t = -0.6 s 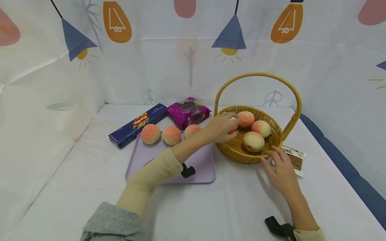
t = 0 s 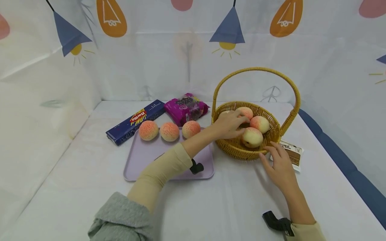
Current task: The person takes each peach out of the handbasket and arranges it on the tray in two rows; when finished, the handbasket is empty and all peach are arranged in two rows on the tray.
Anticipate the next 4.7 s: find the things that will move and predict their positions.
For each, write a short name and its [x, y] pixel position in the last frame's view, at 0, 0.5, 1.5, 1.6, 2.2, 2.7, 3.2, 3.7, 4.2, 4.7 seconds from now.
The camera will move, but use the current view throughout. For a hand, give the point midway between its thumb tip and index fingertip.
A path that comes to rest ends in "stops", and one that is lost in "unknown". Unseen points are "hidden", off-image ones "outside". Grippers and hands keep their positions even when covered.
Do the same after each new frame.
left hand: [249, 126] [258, 129] [260, 135] [260, 136] [263, 144] [265, 147] [264, 146] [263, 145] [261, 142] [263, 133]

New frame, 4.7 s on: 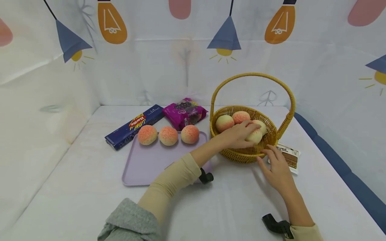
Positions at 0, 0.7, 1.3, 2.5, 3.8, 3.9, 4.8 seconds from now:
pink and yellow peach: [254, 135] [247, 131] [233, 125] [202, 126] [159, 136] [157, 139] [146, 154]
left hand: [260, 136] [254, 130] [240, 125] [207, 123] [165, 134] [162, 137] [151, 155]

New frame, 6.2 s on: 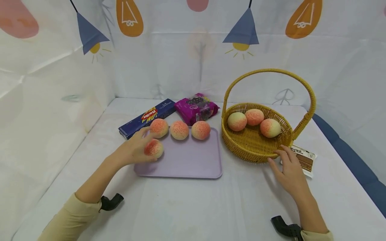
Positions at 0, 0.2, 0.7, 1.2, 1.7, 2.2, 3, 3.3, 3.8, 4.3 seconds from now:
left hand: [157, 147] [160, 141] [185, 133] [207, 128] [228, 130] [241, 129] [249, 133] [245, 132] [244, 130] [242, 131]

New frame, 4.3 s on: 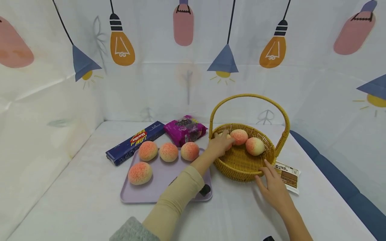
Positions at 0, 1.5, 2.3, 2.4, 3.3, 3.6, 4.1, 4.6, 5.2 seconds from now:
pink and yellow peach: [224, 140] [225, 149] [224, 148] [224, 148] [227, 147] [229, 144] [227, 138] [220, 134] [189, 139]
left hand: [229, 148] [233, 153] [230, 148] [229, 150] [235, 147] [237, 145] [234, 139] [226, 138] [194, 144]

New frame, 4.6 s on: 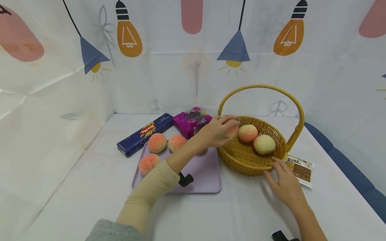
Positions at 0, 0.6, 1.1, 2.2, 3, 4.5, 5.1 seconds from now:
pink and yellow peach: [230, 128] [199, 134] [176, 144] [171, 159] [172, 164] stops
left hand: [237, 132] [204, 138] [181, 150] [175, 166] [174, 169] [208, 149] [238, 143]

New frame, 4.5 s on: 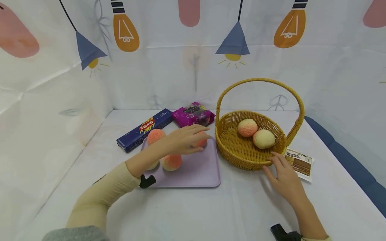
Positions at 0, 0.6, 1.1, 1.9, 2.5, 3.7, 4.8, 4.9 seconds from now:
pink and yellow peach: [264, 139] [264, 139] [264, 139] [264, 139] [265, 141] [268, 147] [262, 145] [262, 145]
left hand: [207, 144] [237, 138] [251, 138] [264, 142] [269, 142] [273, 152] [272, 147] [271, 147]

